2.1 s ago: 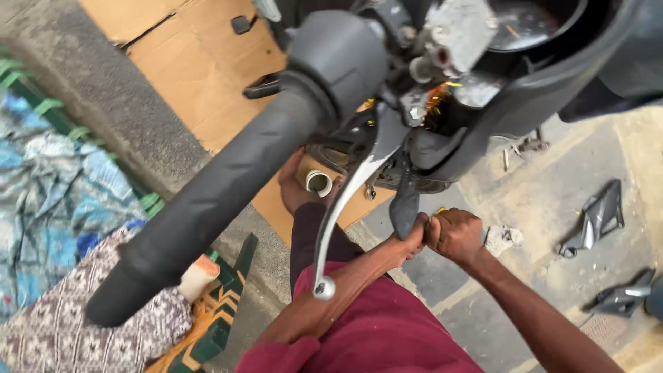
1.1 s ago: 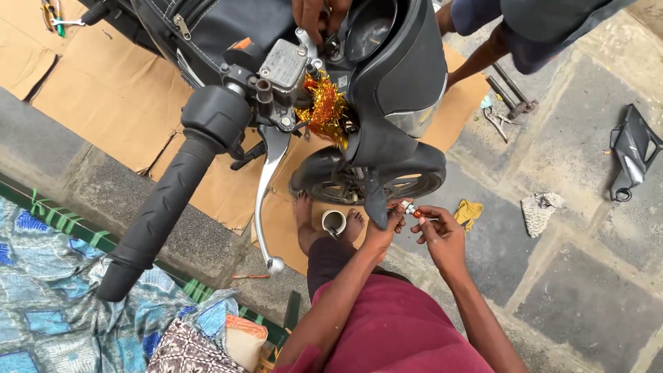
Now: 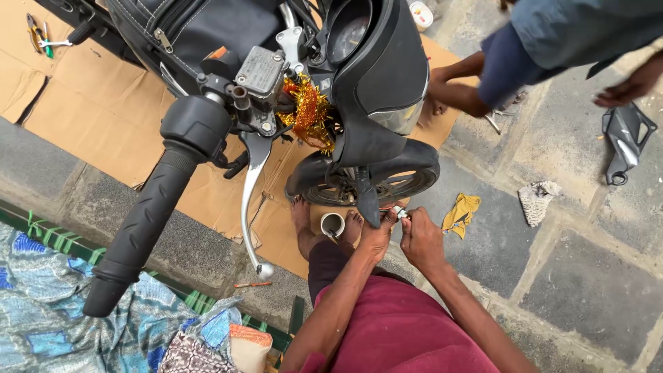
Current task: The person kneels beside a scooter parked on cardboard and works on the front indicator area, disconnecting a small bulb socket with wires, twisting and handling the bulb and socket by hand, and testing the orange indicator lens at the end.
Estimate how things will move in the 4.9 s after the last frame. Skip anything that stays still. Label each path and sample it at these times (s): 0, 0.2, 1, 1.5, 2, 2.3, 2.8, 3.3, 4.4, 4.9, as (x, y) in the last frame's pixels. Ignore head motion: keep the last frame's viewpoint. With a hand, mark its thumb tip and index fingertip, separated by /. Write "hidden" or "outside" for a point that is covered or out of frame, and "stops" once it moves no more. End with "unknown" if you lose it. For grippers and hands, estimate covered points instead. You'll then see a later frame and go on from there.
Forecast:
white wired bulb socket: (399, 212) (397, 215) (395, 215) (393, 226) (391, 223) (393, 218) (398, 215) (400, 210) (406, 213) (418, 236)
left hand: (394, 210)/(399, 203) (393, 214)/(392, 208) (394, 217)/(395, 209) (391, 225)/(397, 221) (389, 221)/(394, 219) (389, 217)/(398, 213) (396, 220)/(398, 205) (399, 215)/(397, 196) (404, 212)/(408, 205) (404, 246)/(422, 227)
right hand: (402, 216)/(408, 217) (401, 215)/(409, 220) (405, 214)/(409, 223) (395, 235)/(403, 234) (399, 223)/(400, 235) (404, 221)/(398, 231) (404, 227)/(412, 219) (410, 221)/(411, 213) (415, 226)/(422, 220) (401, 241)/(408, 243)

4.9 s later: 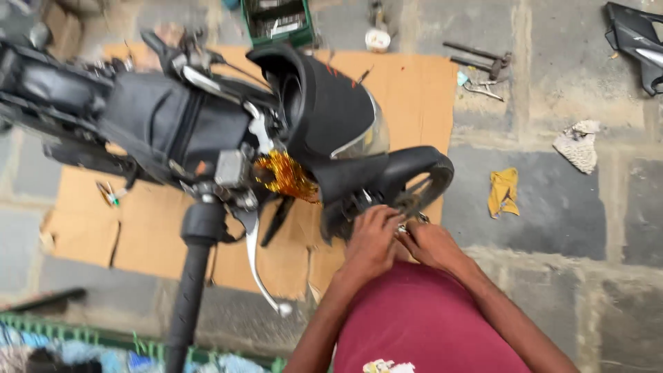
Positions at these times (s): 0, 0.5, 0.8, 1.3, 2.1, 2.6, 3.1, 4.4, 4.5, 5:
small amber indicator bulb: hidden hidden hidden (426, 239) (390, 242) stops
white wired bulb socket: (401, 227) (390, 226) (384, 225) (375, 224) (379, 233) stops
left hand: (395, 242)/(399, 218) (381, 231)/(394, 219) (388, 229)/(395, 221) (387, 235)/(393, 217) (384, 241)/(392, 226) (382, 240)/(393, 223) (380, 240)/(393, 230) (377, 246)/(386, 233) stops
right hand: (401, 235)/(411, 233) (396, 231)/(402, 233) (401, 230)/(406, 237) (442, 240)/(435, 245) (397, 249)/(403, 240) (393, 247)/(397, 239) (395, 245)/(397, 235) stops

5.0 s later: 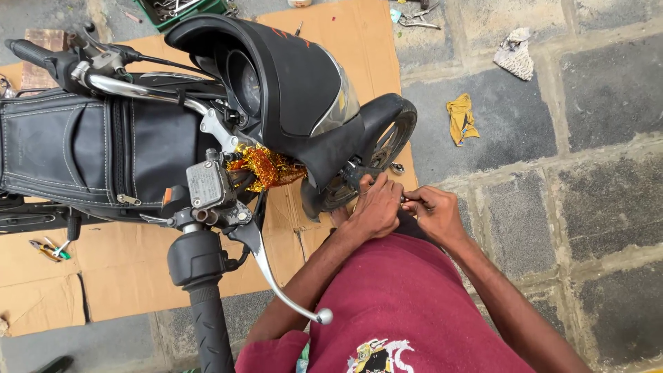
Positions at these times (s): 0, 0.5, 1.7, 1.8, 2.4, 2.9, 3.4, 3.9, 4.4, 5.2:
small amber indicator bulb: (407, 200) (406, 199) (416, 198) (413, 199) (412, 203) (391, 195) (391, 195) (391, 195) (397, 187) (392, 186)
white wired bulb socket: (401, 198) (401, 197) (407, 196) (404, 199) (403, 202) (384, 195) (384, 195) (384, 195) (388, 188) (382, 186)
left hand: (393, 212)/(397, 196) (391, 213)/(394, 195) (391, 215)/(393, 189) (355, 230)/(361, 213) (252, 120)/(239, 110) (244, 118)/(233, 114) (130, 101)/(82, 101) (116, 100)/(81, 96) (104, 106)/(59, 97) (102, 104)/(68, 100)
right hand: (411, 203)/(407, 196) (408, 202)/(408, 196) (419, 197)/(418, 195) (418, 195)/(417, 196) (418, 194)/(424, 195) (422, 196)/(424, 196) (424, 204)/(429, 204) (423, 207)/(424, 208) (399, 185)/(395, 179) (393, 197)/(396, 182)

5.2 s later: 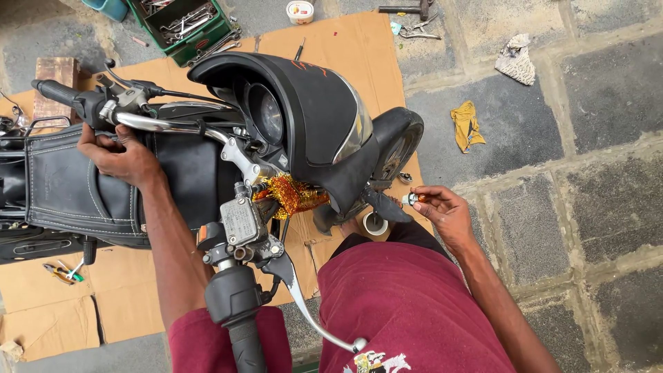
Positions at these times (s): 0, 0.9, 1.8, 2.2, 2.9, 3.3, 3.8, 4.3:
left hand: (123, 125)/(90, 122) (122, 118)/(86, 112) (133, 110)/(128, 102) (128, 118)/(134, 116) (133, 105)/(118, 101) (134, 104)/(121, 107) (139, 108)/(125, 113) (137, 110)/(113, 110)
right hand: (416, 207)/(418, 191) (417, 211)/(416, 192) (426, 196)/(425, 184) (429, 196)/(427, 183) (430, 203)/(430, 187) (430, 204)/(430, 188) (435, 201)/(433, 186) (431, 199)/(431, 183)

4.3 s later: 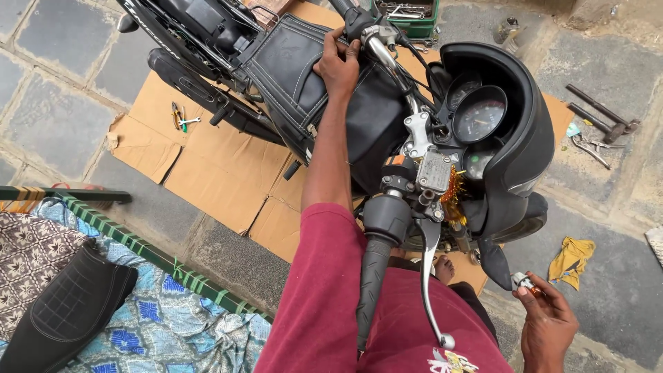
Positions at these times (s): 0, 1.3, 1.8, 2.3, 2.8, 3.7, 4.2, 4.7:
small amber indicator bulb: (529, 285) (520, 283) (509, 273) (508, 261) (509, 256) stops
white wired bulb socket: (520, 280) (514, 276) (503, 264) (501, 253) (502, 249) (493, 247) (502, 248) (501, 247)
left hand: (358, 40)/(343, 28) (495, 292)/(490, 286) (500, 267)/(503, 287) (501, 252)/(504, 245) (499, 248)/(503, 242) (490, 245)/(492, 241) (495, 242)/(502, 241) (499, 243)/(499, 241)
right hand: (522, 290)/(533, 277) (523, 285)/(527, 276) (507, 283)/(514, 272) (508, 268)/(512, 258) (510, 261)/(506, 258) (504, 259)/(498, 260) (519, 249)/(508, 264) (520, 249)/(509, 259)

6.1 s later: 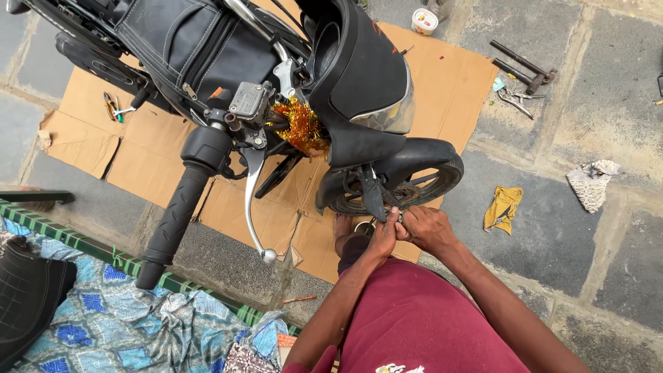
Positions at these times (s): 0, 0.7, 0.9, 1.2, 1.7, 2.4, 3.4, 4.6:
small amber indicator bulb: hidden hidden hidden hidden (407, 219) (403, 215) (408, 216) (422, 213)
white wired bulb socket: (399, 217) (404, 213) (405, 214) (403, 215) (400, 214) (396, 210) (400, 208) (394, 202)
left hand: (395, 207)/(399, 219) (400, 208)/(409, 216) (400, 206)/(405, 212) (395, 208)/(405, 217) (398, 211)/(409, 209) (396, 205)/(403, 205) (396, 204)/(409, 203) (403, 218)/(407, 216)
right hand: (397, 222)/(412, 222) (406, 215)/(416, 221) (407, 213)/(416, 220) (411, 211)/(414, 222) (413, 213)/(407, 231) (403, 216)/(400, 214) (413, 216)/(409, 231) (420, 217)/(415, 212)

